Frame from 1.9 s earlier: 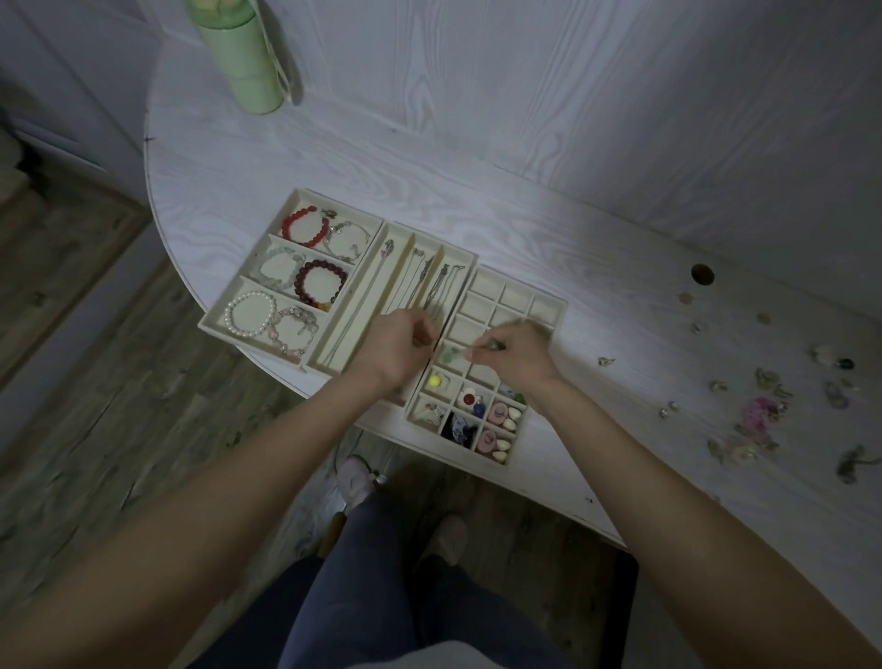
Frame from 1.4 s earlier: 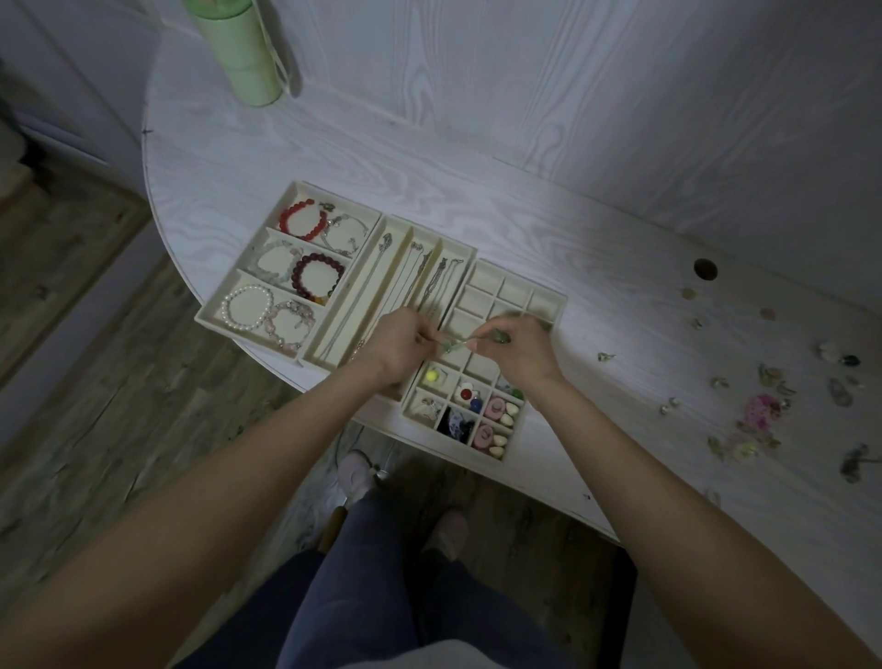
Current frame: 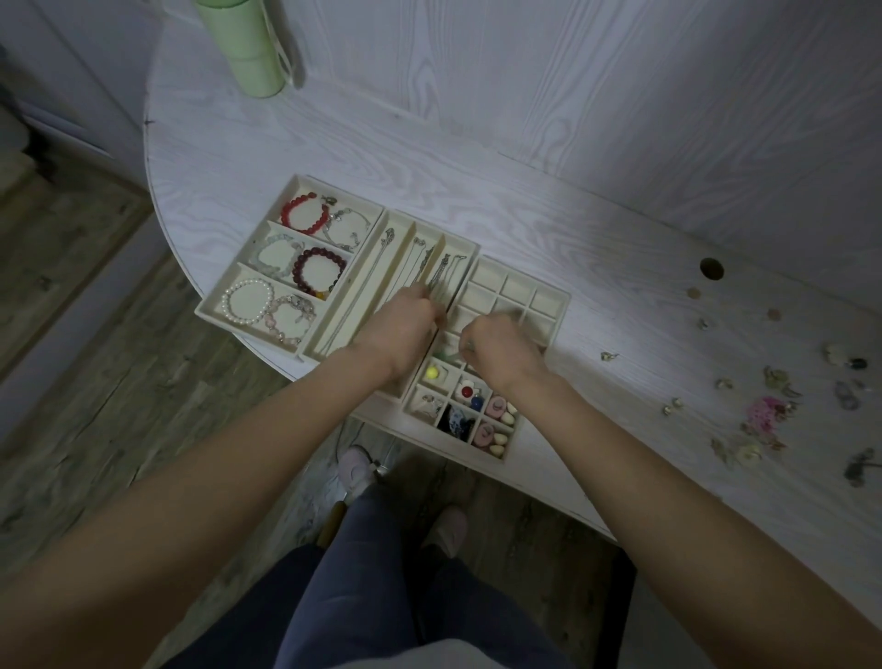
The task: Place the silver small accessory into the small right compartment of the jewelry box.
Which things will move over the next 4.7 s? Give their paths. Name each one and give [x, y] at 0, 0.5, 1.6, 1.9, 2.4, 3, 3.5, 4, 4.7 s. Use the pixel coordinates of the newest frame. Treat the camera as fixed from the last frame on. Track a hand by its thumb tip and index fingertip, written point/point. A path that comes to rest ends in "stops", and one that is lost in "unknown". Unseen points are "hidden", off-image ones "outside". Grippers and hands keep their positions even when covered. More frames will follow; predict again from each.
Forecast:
left hand: [421, 323]/[441, 316] [422, 342]/[445, 332] [423, 344]/[447, 325] [427, 344]/[446, 326] [428, 340]/[440, 329] [426, 341]/[442, 333] [425, 344]/[447, 331] [424, 343]/[454, 327] [437, 328]/[455, 323]
right hand: [491, 351]/[472, 360] [491, 354]/[465, 346] [479, 347]/[458, 337] [478, 354]/[465, 353] [475, 353]/[466, 352] [465, 344]/[458, 351] [485, 350]/[467, 348] [488, 354]/[462, 344] [474, 326]/[456, 318]

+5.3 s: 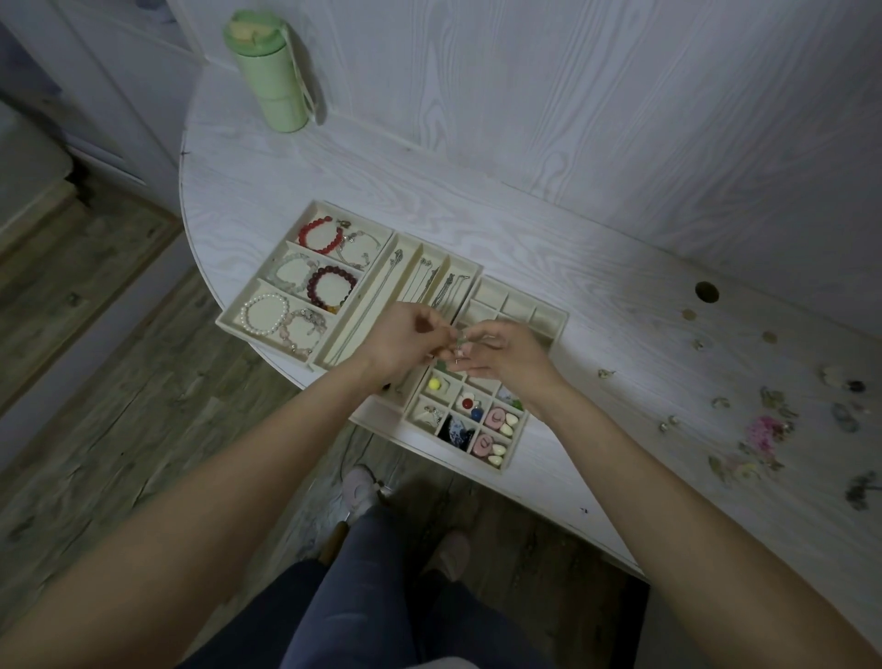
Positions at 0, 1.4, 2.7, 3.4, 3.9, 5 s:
green drop earring: [458, 342] [449, 345] [450, 357] [451, 360] [453, 362] [458, 368]
left hand: [456, 333]/[453, 337] [442, 342]/[445, 337] [443, 341]/[444, 338] [449, 346]/[451, 340] [452, 346]/[453, 341] [426, 355]/[451, 344]
right hand: [462, 350]/[454, 339] [464, 355]/[455, 343] [457, 356]/[456, 350] [476, 370]/[463, 374] [458, 360]/[448, 356] [483, 353]/[471, 362]

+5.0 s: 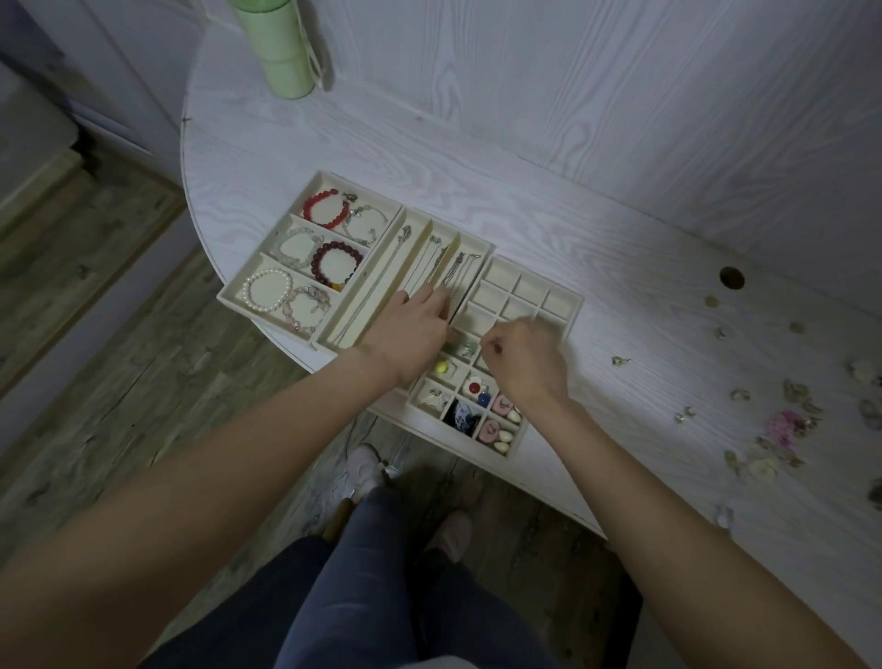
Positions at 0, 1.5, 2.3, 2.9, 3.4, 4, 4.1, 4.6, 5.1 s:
left hand: [433, 337]/[460, 326] [424, 334]/[442, 325] [428, 340]/[456, 320] [435, 345]/[462, 331] [429, 343]/[454, 326] [425, 344]/[454, 333] [430, 347]/[454, 340] [437, 351]/[453, 341] [434, 344]/[448, 333]
right hand: [492, 337]/[479, 345] [480, 341]/[470, 345] [481, 339]/[473, 338] [496, 356]/[473, 349] [486, 336]/[476, 344] [491, 344]/[470, 349] [482, 347]/[465, 359] [485, 343]/[473, 353] [470, 330]/[464, 335]

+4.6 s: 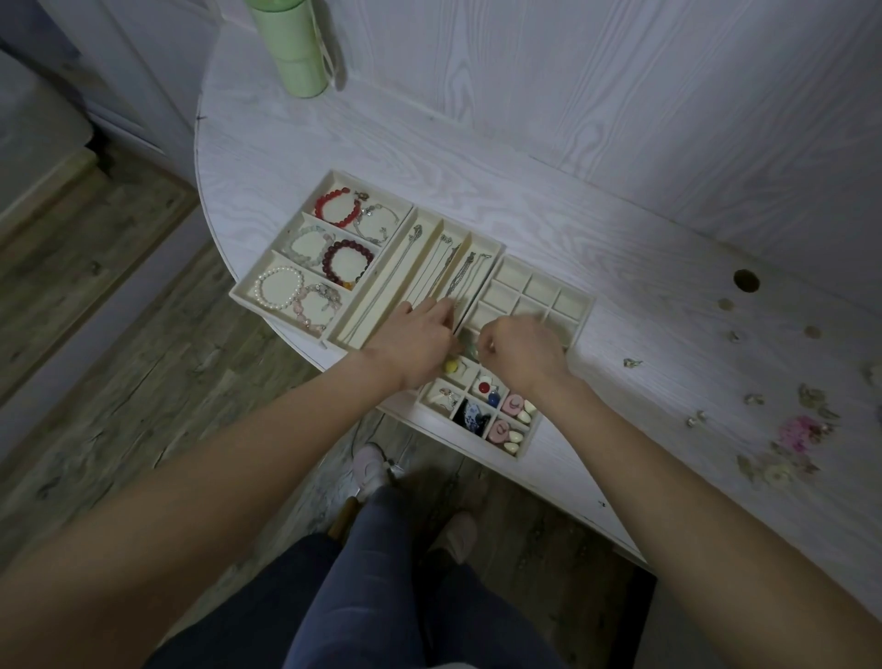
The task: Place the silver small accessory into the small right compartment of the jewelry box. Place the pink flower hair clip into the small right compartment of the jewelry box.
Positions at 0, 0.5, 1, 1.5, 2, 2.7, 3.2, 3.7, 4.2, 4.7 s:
small silver earring: [690, 422] [690, 422] [690, 422] [690, 422] [690, 422] [690, 422] [693, 418] [677, 385] [539, 333] [501, 359]
small silver earring: [700, 415] [700, 415] [700, 415] [700, 415] [700, 415] [700, 415] [703, 419] [684, 409] [587, 362] [553, 365]
left hand: [448, 350]/[463, 341] [445, 343]/[459, 332] [442, 348]/[456, 337] [448, 347]/[478, 326] [528, 328]/[544, 323] [691, 429]/[692, 389] [698, 412]/[691, 411] [684, 388]/[685, 376] [538, 332]/[543, 333] [506, 357]/[499, 350]
right hand: [496, 343]/[484, 353] [481, 329]/[475, 334] [501, 334]/[487, 339] [495, 346]/[479, 341] [579, 359]/[563, 353] [729, 441]/[707, 391] [718, 421]/[712, 415] [685, 413]/[697, 415] [584, 372]/[589, 367] [547, 364]/[556, 363]

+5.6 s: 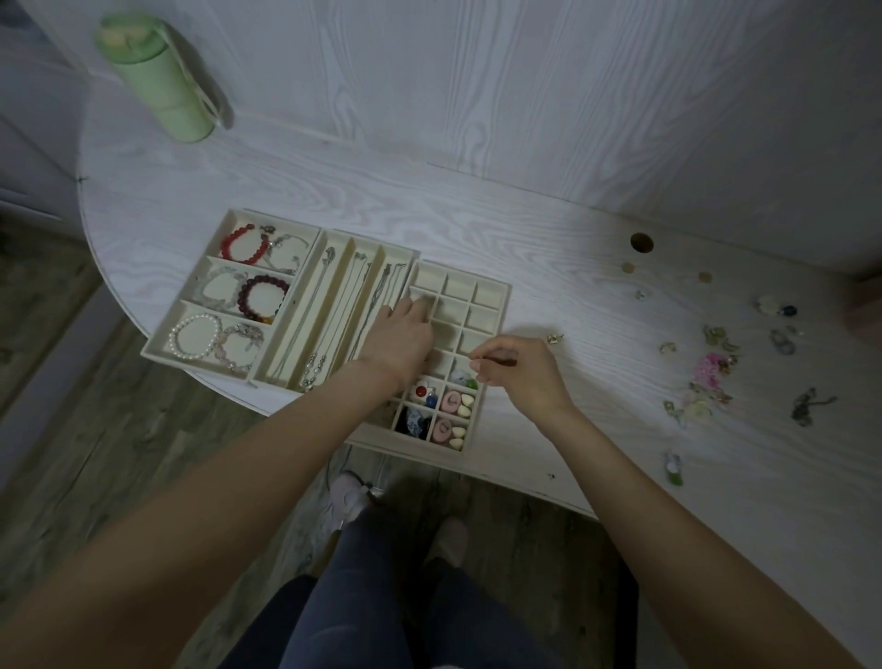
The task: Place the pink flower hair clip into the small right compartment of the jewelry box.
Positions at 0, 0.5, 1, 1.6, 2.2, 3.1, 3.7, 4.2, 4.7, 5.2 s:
small silver earring: [473, 361] [467, 361] [463, 361] [469, 359] [466, 356] [443, 356] [438, 355] [436, 369] [431, 369] hidden
left hand: [421, 346]/[421, 334] [404, 346]/[427, 337] [396, 352]/[419, 342] [411, 354]/[417, 346] [419, 362]/[425, 350] [395, 360]/[412, 341] [388, 360]/[407, 338] [389, 360]/[400, 350] [381, 357]/[417, 315] [371, 359]/[397, 312]
right hand: [470, 361]/[468, 355] [462, 360]/[462, 355] [465, 363]/[456, 356] [470, 363]/[463, 353] [467, 362]/[459, 350] [439, 356]/[447, 356] [433, 355]/[433, 353] [441, 364]/[438, 368] [432, 362]/[432, 369] [441, 363]/[443, 378]

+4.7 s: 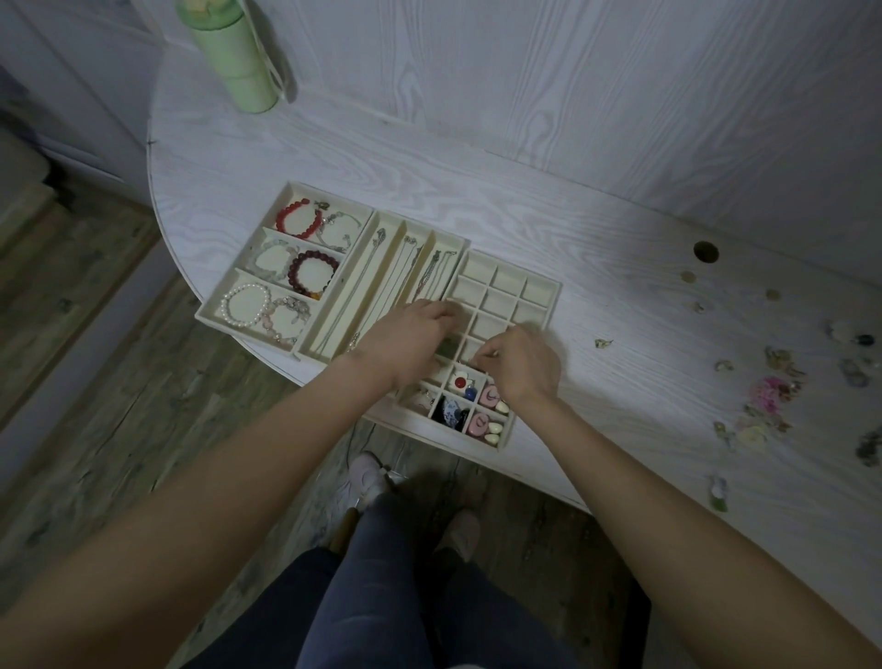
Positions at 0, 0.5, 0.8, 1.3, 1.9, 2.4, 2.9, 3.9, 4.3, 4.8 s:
left hand: [425, 344]/[465, 305] [415, 345]/[445, 300] [414, 340]/[445, 297] [418, 339]/[450, 312] [423, 338]/[448, 316] [425, 332]/[458, 315] [426, 336]/[456, 318] [422, 339]/[448, 322] [419, 339]/[456, 316] [543, 323]/[558, 308]
right hand: [475, 355]/[473, 361] [484, 357]/[484, 372] [491, 352]/[490, 370] [496, 357]/[486, 366] [487, 361]/[485, 374] [500, 360]/[487, 371] [494, 357]/[484, 366] [489, 344]/[468, 353] [491, 341]/[481, 350] [615, 350]/[606, 318]

